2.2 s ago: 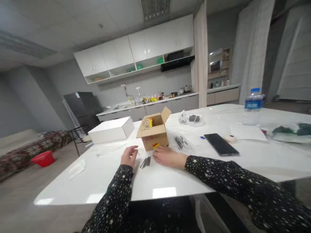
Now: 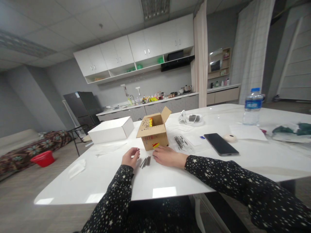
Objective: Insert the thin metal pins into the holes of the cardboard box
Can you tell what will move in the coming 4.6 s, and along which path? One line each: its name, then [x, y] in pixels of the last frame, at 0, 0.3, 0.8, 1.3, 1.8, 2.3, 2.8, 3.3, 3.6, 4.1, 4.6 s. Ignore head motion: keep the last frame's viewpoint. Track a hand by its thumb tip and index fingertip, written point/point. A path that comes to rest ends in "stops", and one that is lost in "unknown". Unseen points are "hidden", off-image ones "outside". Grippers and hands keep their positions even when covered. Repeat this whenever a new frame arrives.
thin metal pin: [137, 153] [132, 150] [118, 136] [137, 125] [144, 128] [146, 128] [148, 126] [148, 125] [147, 125] [147, 126] hidden
left hand: [140, 151]/[139, 151] [135, 147]/[133, 146] [121, 132]/[117, 130] [138, 127]/[137, 126] [144, 130]/[144, 129] [147, 129]/[147, 129] [149, 128]/[150, 127] [149, 128]/[148, 127] [148, 129]/[148, 125] [148, 129]/[149, 128] [150, 131]/[151, 131]

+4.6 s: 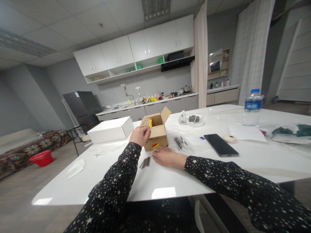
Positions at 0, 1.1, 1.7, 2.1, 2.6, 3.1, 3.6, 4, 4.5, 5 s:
left hand: [150, 129]/[151, 129] [143, 138]/[145, 132] [140, 146]/[142, 145] [143, 156]/[144, 156] [144, 157]/[145, 157] [140, 158]/[144, 157] stops

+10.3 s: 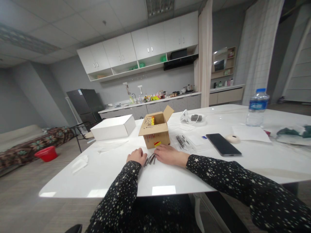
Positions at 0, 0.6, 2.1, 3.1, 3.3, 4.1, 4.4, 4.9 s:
thin metal pin: hidden [144, 154] [142, 148] [145, 149] [145, 149] [146, 150] [146, 150] [139, 150]
left hand: [144, 154]/[142, 156] [143, 154]/[144, 154] [143, 147]/[144, 147] [145, 149]/[147, 147] [145, 150]/[147, 149] [147, 150]/[147, 150] [147, 150]/[147, 150] [143, 147]/[142, 147]

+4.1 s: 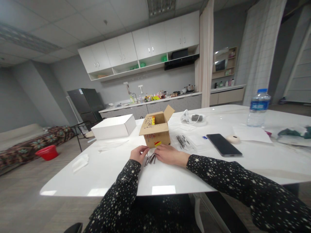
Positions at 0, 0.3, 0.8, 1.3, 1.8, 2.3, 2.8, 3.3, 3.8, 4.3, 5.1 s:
thin metal pin: [147, 149] [147, 150] [140, 149] [125, 136] [144, 127] [150, 127] [151, 126] [153, 127] [151, 126] stops
left hand: [149, 149]/[148, 149] [149, 150]/[148, 150] [144, 147]/[143, 147] [127, 133]/[125, 132] [144, 126]/[144, 126] [150, 129]/[150, 128] [152, 130]/[153, 128] [153, 130]/[155, 128] [151, 129]/[152, 127] [150, 130]/[153, 124] [151, 131]/[153, 122]

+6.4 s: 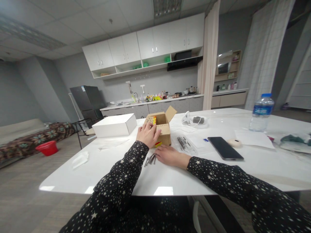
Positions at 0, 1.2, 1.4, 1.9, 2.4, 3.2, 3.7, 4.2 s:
thin metal pin: [146, 162] [146, 162] [146, 162] [146, 162] [145, 156] [146, 154] stops
left hand: [160, 131]/[158, 128] [148, 135]/[148, 129] [144, 137]/[143, 129] [147, 151]/[147, 152] [147, 152]/[148, 153] [147, 155]/[148, 154] [145, 154]/[148, 154] [144, 154]/[146, 153]

